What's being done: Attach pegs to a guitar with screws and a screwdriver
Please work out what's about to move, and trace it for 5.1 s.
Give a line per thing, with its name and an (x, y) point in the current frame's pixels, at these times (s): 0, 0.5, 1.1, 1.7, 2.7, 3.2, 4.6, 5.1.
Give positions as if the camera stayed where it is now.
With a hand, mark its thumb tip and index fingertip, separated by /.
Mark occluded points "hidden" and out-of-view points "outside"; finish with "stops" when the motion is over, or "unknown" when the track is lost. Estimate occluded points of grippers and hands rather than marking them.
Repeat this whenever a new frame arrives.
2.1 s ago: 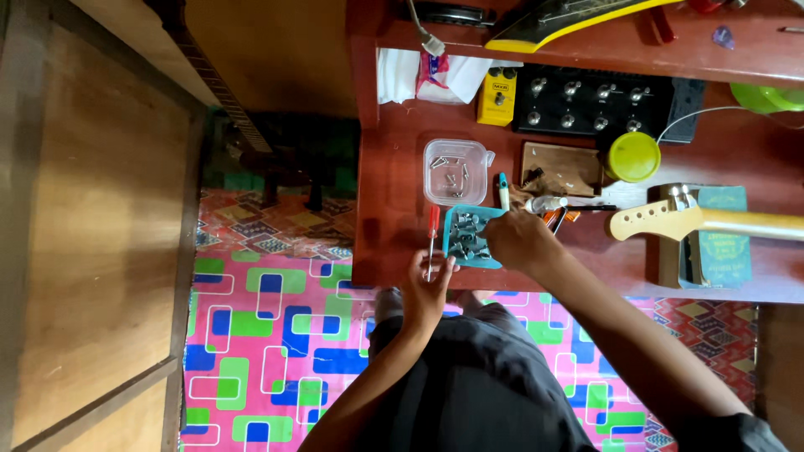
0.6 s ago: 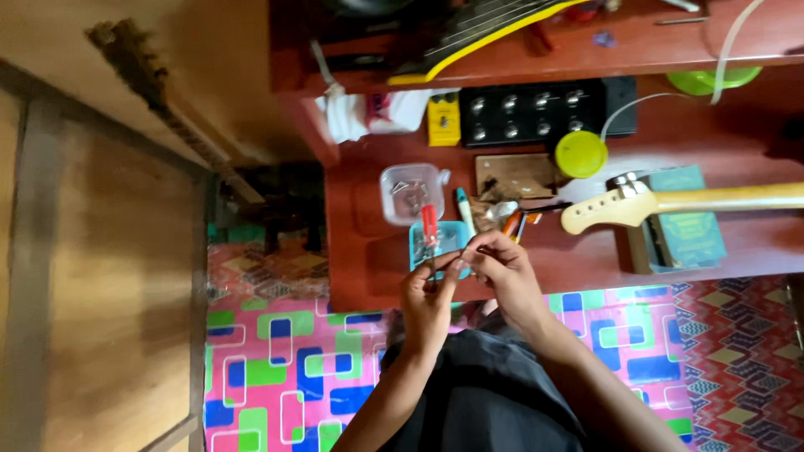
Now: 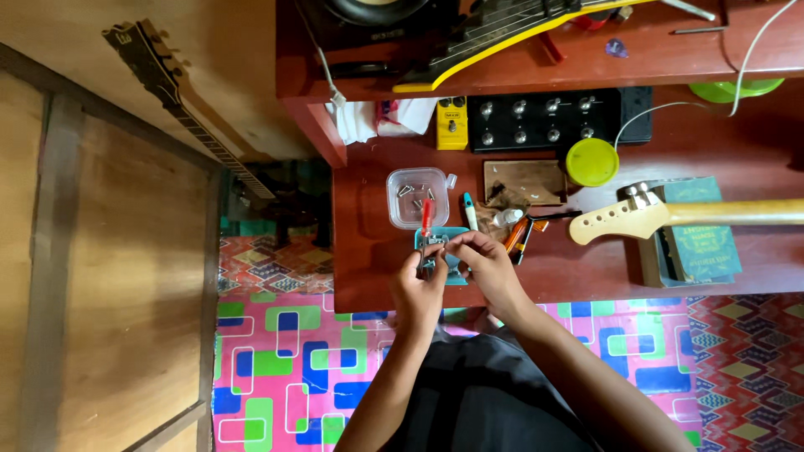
red-handled screwdriver: (426, 229) (441, 231) (511, 233) (655, 209) (642, 183) (643, 181) (737, 195) (746, 196)
tiny silver screw: (445, 246) hidden hidden hidden hidden hidden (646, 208) (663, 201)
left hand: (441, 255)/(444, 247) (429, 262)/(433, 260) (523, 271)/(525, 269) (679, 246)/(669, 249) (650, 207)/(647, 197) (644, 212)/(643, 208) (653, 210)/(656, 209) (663, 205)/(664, 194)
right hand: (449, 246)/(449, 246) (453, 260)/(455, 254) (529, 288)/(548, 286) (720, 242)/(717, 240) (663, 214)/(666, 214) (656, 213)/(657, 214) (747, 181)/(723, 194) (748, 186)/(735, 195)

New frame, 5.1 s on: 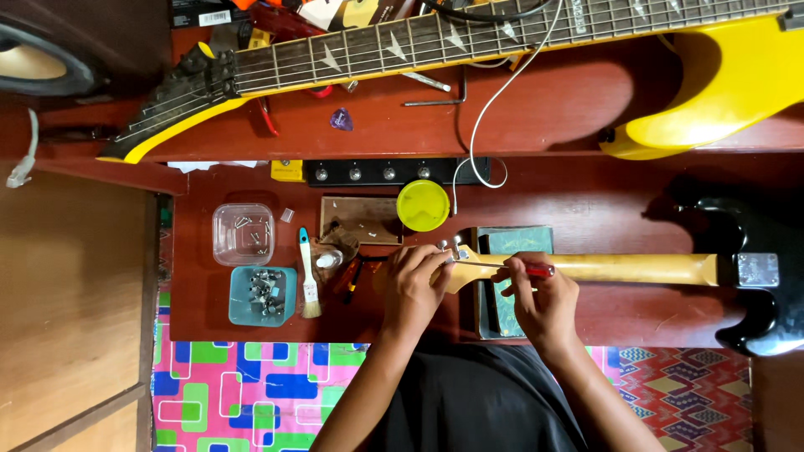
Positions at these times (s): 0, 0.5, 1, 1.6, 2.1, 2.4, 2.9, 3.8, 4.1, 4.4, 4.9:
red-handled screwdriver: (515, 267) (514, 261) (502, 258) (494, 258) (477, 261) hidden hidden hidden (475, 256) (479, 273) (349, 282)
left hand: (451, 264)/(451, 254) (450, 264)/(451, 254) (450, 262)/(449, 254) (493, 263)/(495, 258) (481, 273)/(475, 255) (474, 269)/(487, 258) (473, 271)/(473, 259) (473, 266)/(476, 254) (475, 270)/(481, 252) (479, 272)/(488, 260) (478, 267)/(491, 261)
right hand: (514, 258)/(509, 264) (512, 252)/(507, 260) (495, 250)/(496, 257) (492, 259)/(487, 259) (472, 270)/(480, 257) (486, 269)/(476, 273) (465, 281)/(472, 270) (462, 277)/(478, 261) (479, 263)/(499, 260) (483, 275)/(502, 275) (476, 264)/(498, 260)

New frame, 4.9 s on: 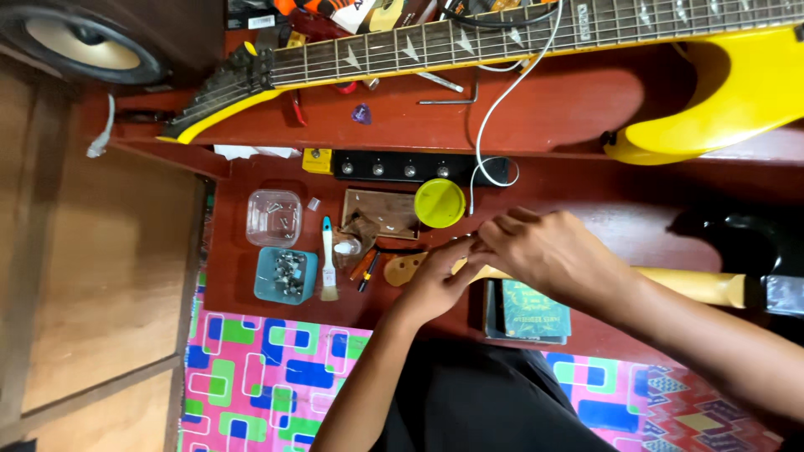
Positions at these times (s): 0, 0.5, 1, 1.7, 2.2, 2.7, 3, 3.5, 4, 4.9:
red-handled screwdriver: (360, 259) (273, 261) (187, 286) (205, 276) (220, 262) (241, 279) (330, 300) (410, 246) (425, 241) (422, 240)
chrome tuning peg: hidden hidden hidden hidden (272, 261) (293, 283) (376, 288) (416, 264) (448, 244) (444, 247)
left hand: (482, 255)/(495, 251) (274, 278)/(289, 265) (188, 293)/(207, 282) (206, 282)/(223, 273) (230, 268)/(236, 270) (263, 290)/(269, 279) (351, 297)/(353, 294) (434, 245)/(435, 241) (442, 239)/(437, 236) (442, 248)/(431, 234)
right hand: (477, 251)/(499, 249) (321, 294)/(324, 284) (307, 265)/(301, 272) (279, 271)/(284, 268) (257, 270)/(264, 265) (287, 293)/(290, 279) (363, 293)/(365, 277) (437, 265)/(443, 255) (447, 261)/(450, 252) (457, 260)/(456, 258)

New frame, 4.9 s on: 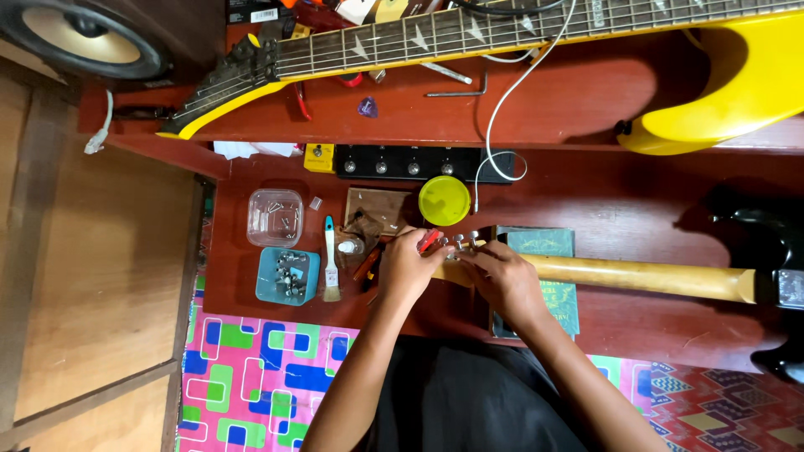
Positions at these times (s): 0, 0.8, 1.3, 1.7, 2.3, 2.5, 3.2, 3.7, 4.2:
red-handled screwdriver: (427, 242) (234, 318) (230, 312) (234, 311) (235, 310) (237, 310) (225, 310) (224, 312) (213, 314)
left hand: (449, 251)/(437, 237) (246, 312)/(253, 304) (243, 307)/(242, 291) (249, 307)/(244, 291) (250, 308)/(245, 294) (253, 309)/(246, 294) (240, 310)/(237, 295) (239, 309)/(234, 296) (230, 313)/(225, 300)
right hand: (463, 262)/(463, 261) (314, 306)/(317, 299) (313, 279)/(307, 279) (285, 272)/(297, 275) (296, 270)/(298, 280) (294, 271)/(295, 278) (313, 270)/(309, 274) (305, 271)/(303, 278) (268, 284)/(275, 281)

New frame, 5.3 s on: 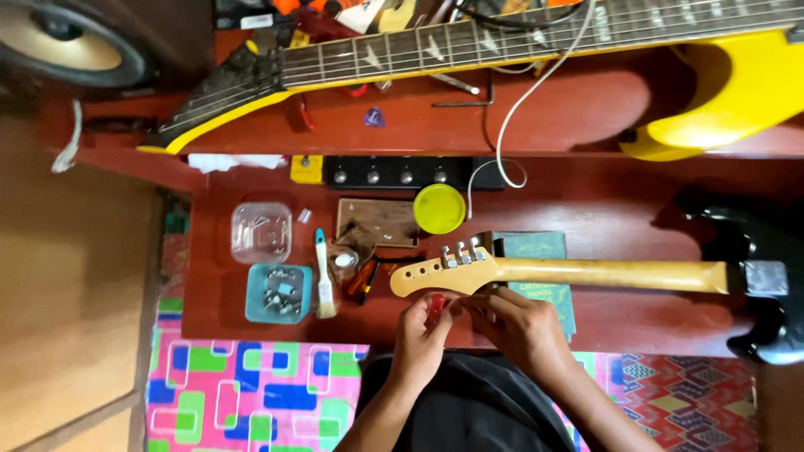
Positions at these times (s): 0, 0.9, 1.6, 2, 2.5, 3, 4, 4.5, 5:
red-handled screwdriver: (435, 309) (439, 272) (441, 273) (442, 273) (443, 272) (443, 269) (530, 251) (511, 256) (507, 256)
left hand: (457, 304)/(461, 304) (445, 268)/(455, 259) (440, 278)/(458, 260) (444, 279)/(459, 260) (451, 273)/(459, 259) stops
right hand: (469, 309)/(465, 301) (461, 274)/(466, 273) (461, 275)/(467, 275) (462, 274)/(466, 272) (470, 284)/(463, 272) (469, 271)/(465, 260) (551, 246)/(541, 239) (526, 250)/(520, 240) (520, 254)/(517, 242)

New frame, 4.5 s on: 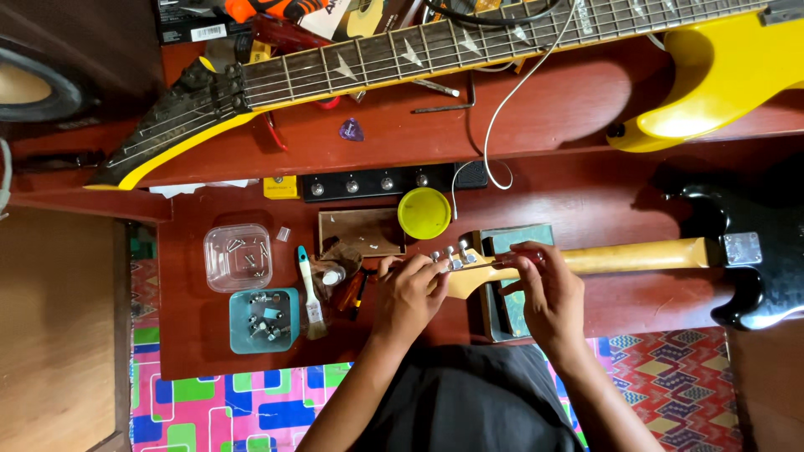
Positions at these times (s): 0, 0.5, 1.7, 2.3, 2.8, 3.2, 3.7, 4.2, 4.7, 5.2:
red-handled screwdriver: (505, 261) (501, 261) (485, 267) (483, 268) hidden hidden hidden hidden hidden hidden
left hand: (445, 273)/(450, 263) (444, 274)/(449, 262) (486, 278)/(490, 256) (482, 270)/(485, 250) (475, 279)/(478, 248) (482, 281)/(494, 269) (470, 263)/(479, 257) (479, 274)/(495, 262) (481, 282)/(491, 275) (481, 283)/(484, 273)
right hand: (520, 254)/(513, 243) (514, 258)/(509, 246) (473, 280)/(485, 269) (501, 271)/(493, 278) (481, 282)/(501, 286) (484, 289)/(505, 285) (480, 271)/(499, 274) (486, 276)/(495, 273) (486, 288)/(490, 286) (494, 279)/(497, 274)

